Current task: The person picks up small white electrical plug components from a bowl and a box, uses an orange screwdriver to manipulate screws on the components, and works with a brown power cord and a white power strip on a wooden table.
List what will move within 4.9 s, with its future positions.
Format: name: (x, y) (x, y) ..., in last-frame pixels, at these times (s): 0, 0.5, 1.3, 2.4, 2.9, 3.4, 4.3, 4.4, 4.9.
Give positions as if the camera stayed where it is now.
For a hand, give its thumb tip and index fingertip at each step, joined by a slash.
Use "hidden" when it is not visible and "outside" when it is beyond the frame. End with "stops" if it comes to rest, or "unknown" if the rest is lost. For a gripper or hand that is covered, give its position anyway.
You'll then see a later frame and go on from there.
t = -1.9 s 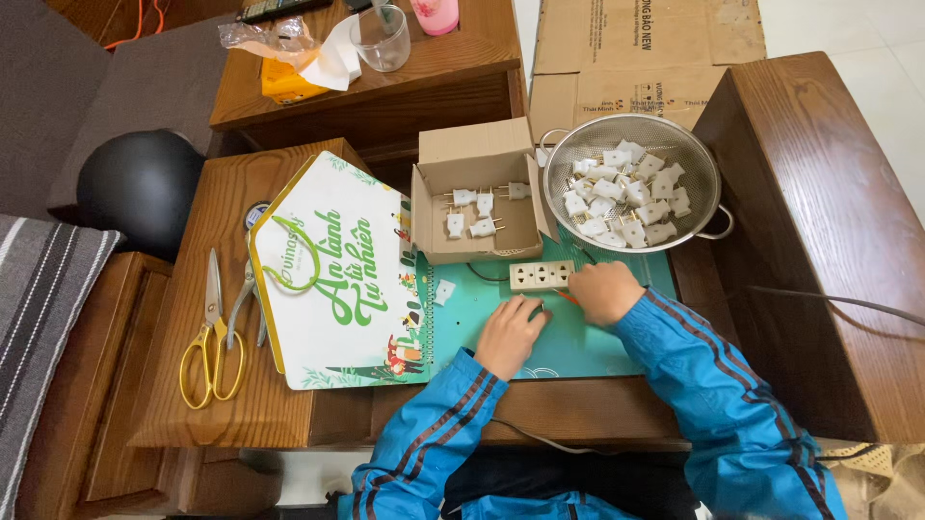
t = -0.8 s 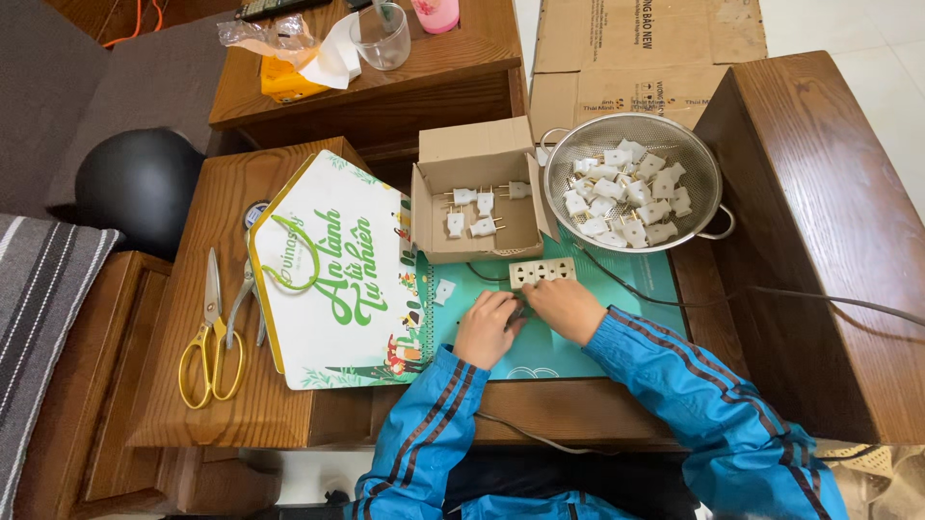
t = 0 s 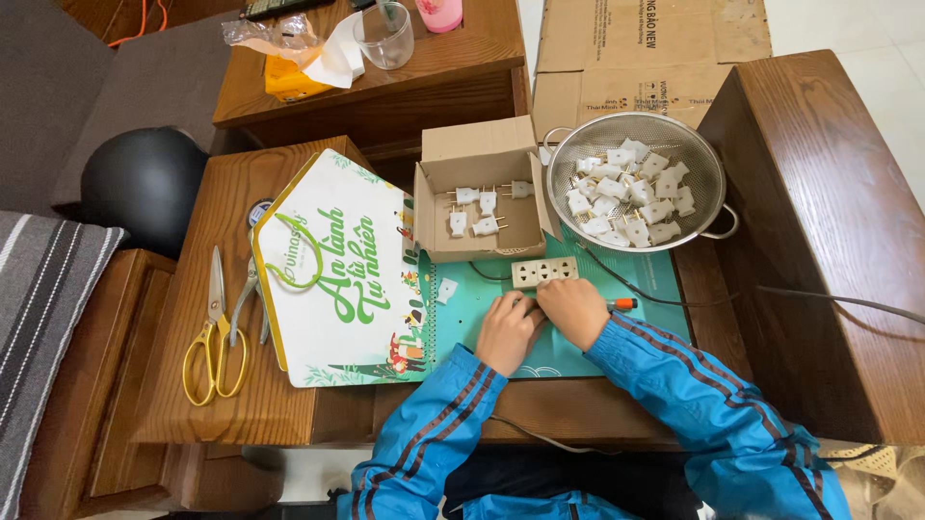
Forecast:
orange screwdriver: (610, 305) (610, 305) (610, 305) (610, 305) (610, 305) (610, 305) (610, 305) (610, 305) (565, 294)
left hand: (543, 319)/(540, 316) (530, 305)/(539, 297) (453, 196)/(451, 178) (466, 193)/(472, 177) (465, 194)/(472, 177) (467, 195)/(476, 178) (469, 194)/(468, 180) stops
right hand: (551, 291)/(550, 301) (564, 301)/(555, 294) (565, 295)/(562, 301) (529, 309)/(532, 304) (509, 316)/(507, 319) (505, 319)/(502, 315) (563, 298)/(563, 298) (586, 291)/(586, 296) (593, 281)/(589, 293)

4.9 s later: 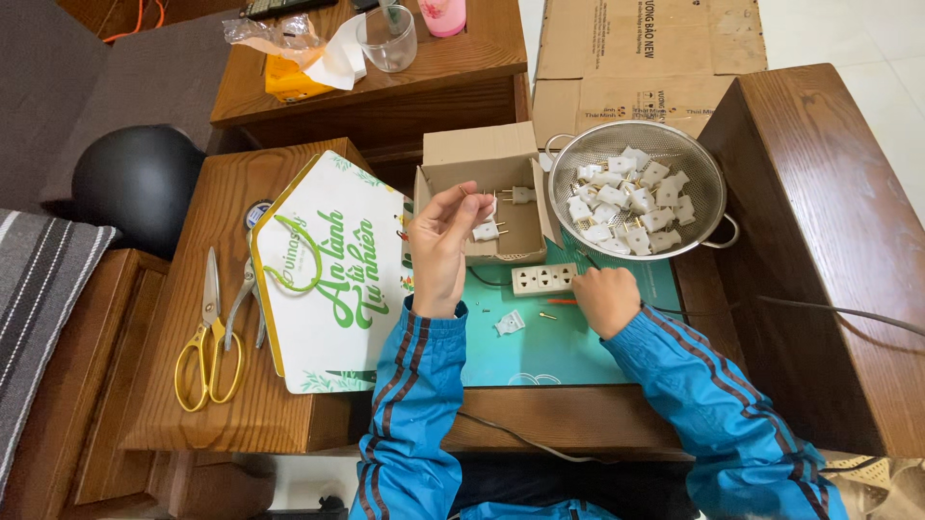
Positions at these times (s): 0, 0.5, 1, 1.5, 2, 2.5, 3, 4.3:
orange screwdriver: (571, 302) (559, 243) (550, 201) (521, 228) (569, 208) (553, 215) (563, 213) (564, 210)
brass plug pin: (468, 198) (477, 197) (492, 203) (496, 208) stops
left hand: (473, 201)/(474, 184) (482, 200)/(481, 186) (495, 212)/(496, 197) stops
right hand: (593, 288)/(589, 300) (573, 250)/(577, 237) (589, 214)/(577, 193) (576, 223)/(560, 217) (572, 226)/(563, 214) (574, 219)/(566, 211) (580, 218)/(571, 210) (592, 218)/(588, 208)

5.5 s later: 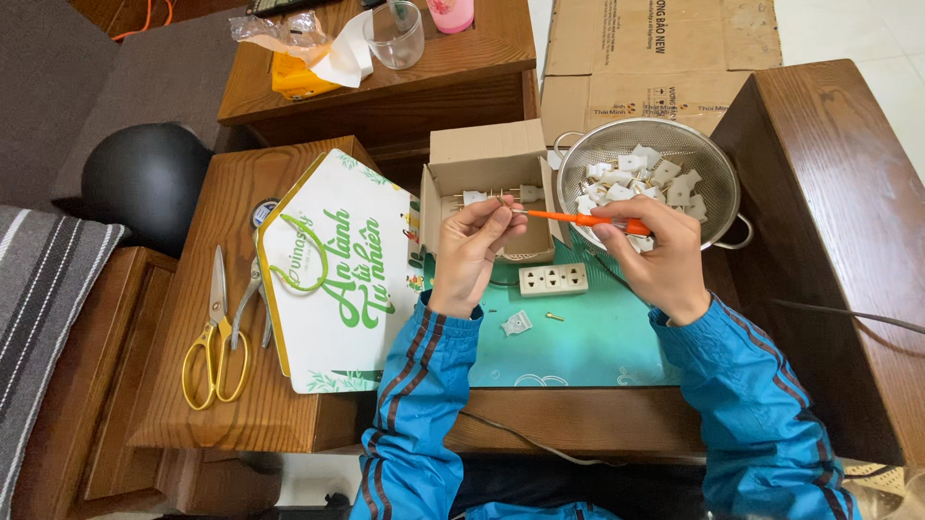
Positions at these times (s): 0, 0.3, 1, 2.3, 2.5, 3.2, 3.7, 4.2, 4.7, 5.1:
right hand: (595, 219)/(592, 212) (595, 221)/(593, 214) (595, 221)/(583, 215) (615, 212)/(597, 213) (594, 226)/(593, 217) (599, 222)/(598, 214) (618, 236)/(602, 218) (608, 226)/(604, 221) (605, 238)/(597, 244) (616, 223)/(635, 192)

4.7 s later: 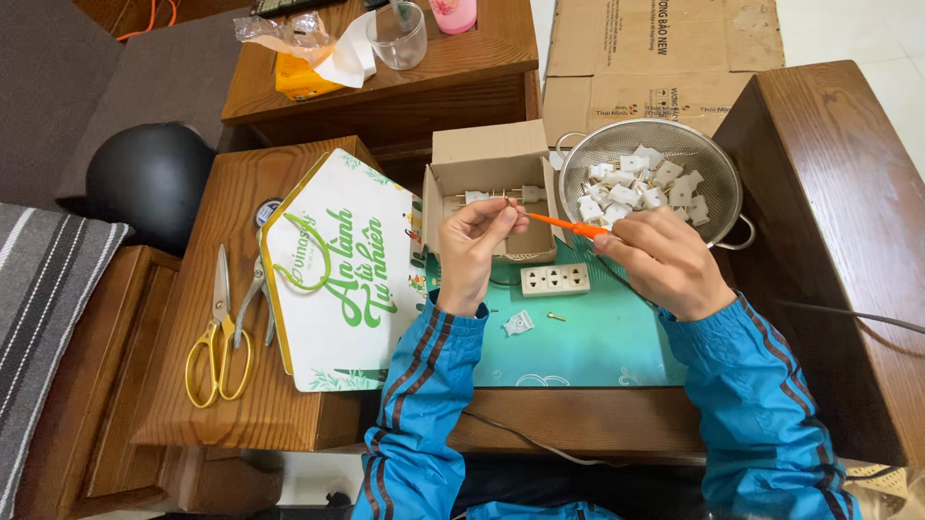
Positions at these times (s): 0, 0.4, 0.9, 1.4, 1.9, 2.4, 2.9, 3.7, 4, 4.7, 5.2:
right hand: (606, 238)/(599, 244) (618, 223)/(637, 192) (634, 206)/(616, 218) (621, 214)/(615, 206) (607, 223)/(606, 213) (601, 228)/(599, 218) (620, 218)/(623, 209) (606, 230)/(609, 215) (624, 223)/(601, 215) (601, 226)/(614, 204) (630, 223)/(612, 217)

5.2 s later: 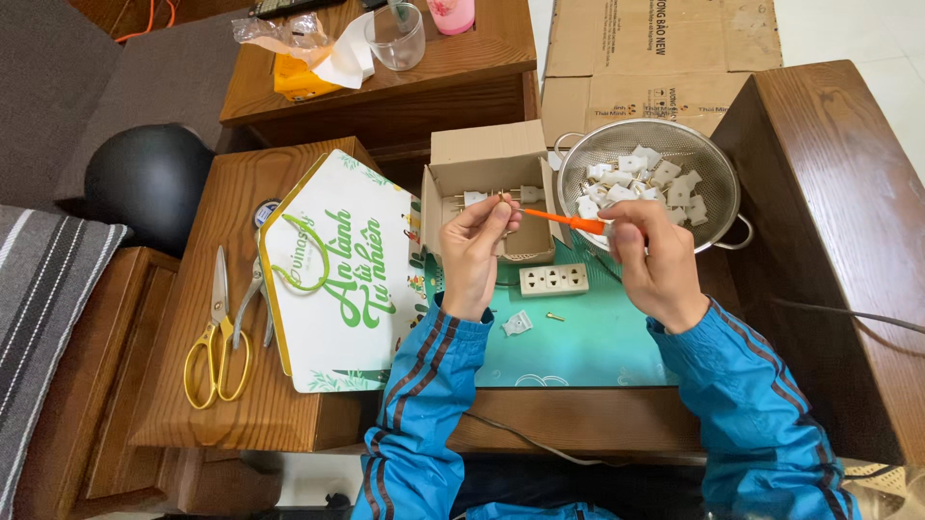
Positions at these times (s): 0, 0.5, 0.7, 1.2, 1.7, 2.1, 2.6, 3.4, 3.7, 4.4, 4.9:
orange screwdriver: (581, 222) (583, 220) (585, 221) (585, 217) (584, 218) (578, 239) (550, 334) (555, 342) stops
brass plug pin: (507, 199) (508, 198) (510, 200) (511, 199) (510, 198) (493, 187) (493, 191) (517, 201) (527, 204) (559, 232) (560, 233)
left hand: (506, 208)/(504, 194) (505, 206)/(505, 193) (509, 208)/(509, 194) (509, 207)/(509, 193) (509, 208)/(509, 194) (492, 200)/(491, 185) (488, 201)/(488, 184) (514, 207)/(511, 197) (518, 209)/(520, 198) (560, 236)/(559, 223) (559, 229)/(559, 226)
right hand: (629, 223)/(610, 217) (609, 226)/(613, 208) (611, 222)/(610, 212) (604, 223)/(606, 210) (609, 221)/(606, 210) (597, 243)/(585, 229) (562, 328)/(561, 322) (570, 346)/(554, 314) (569, 355)/(552, 326) (566, 240)/(557, 233) (568, 239)/(562, 232)

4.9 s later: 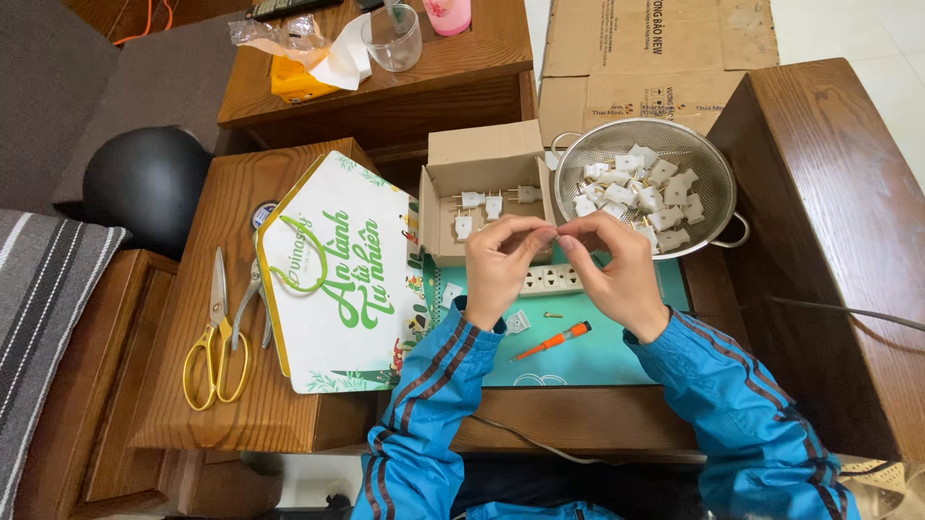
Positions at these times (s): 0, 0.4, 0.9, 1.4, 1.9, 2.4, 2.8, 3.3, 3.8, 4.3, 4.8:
left hand: (555, 228)/(555, 225) (558, 232)/(558, 225) (563, 239)/(558, 224) (559, 236)/(560, 215) (562, 238)/(559, 220) (562, 239)/(561, 220) (563, 240)/(560, 222) (563, 242)/(564, 225) stops

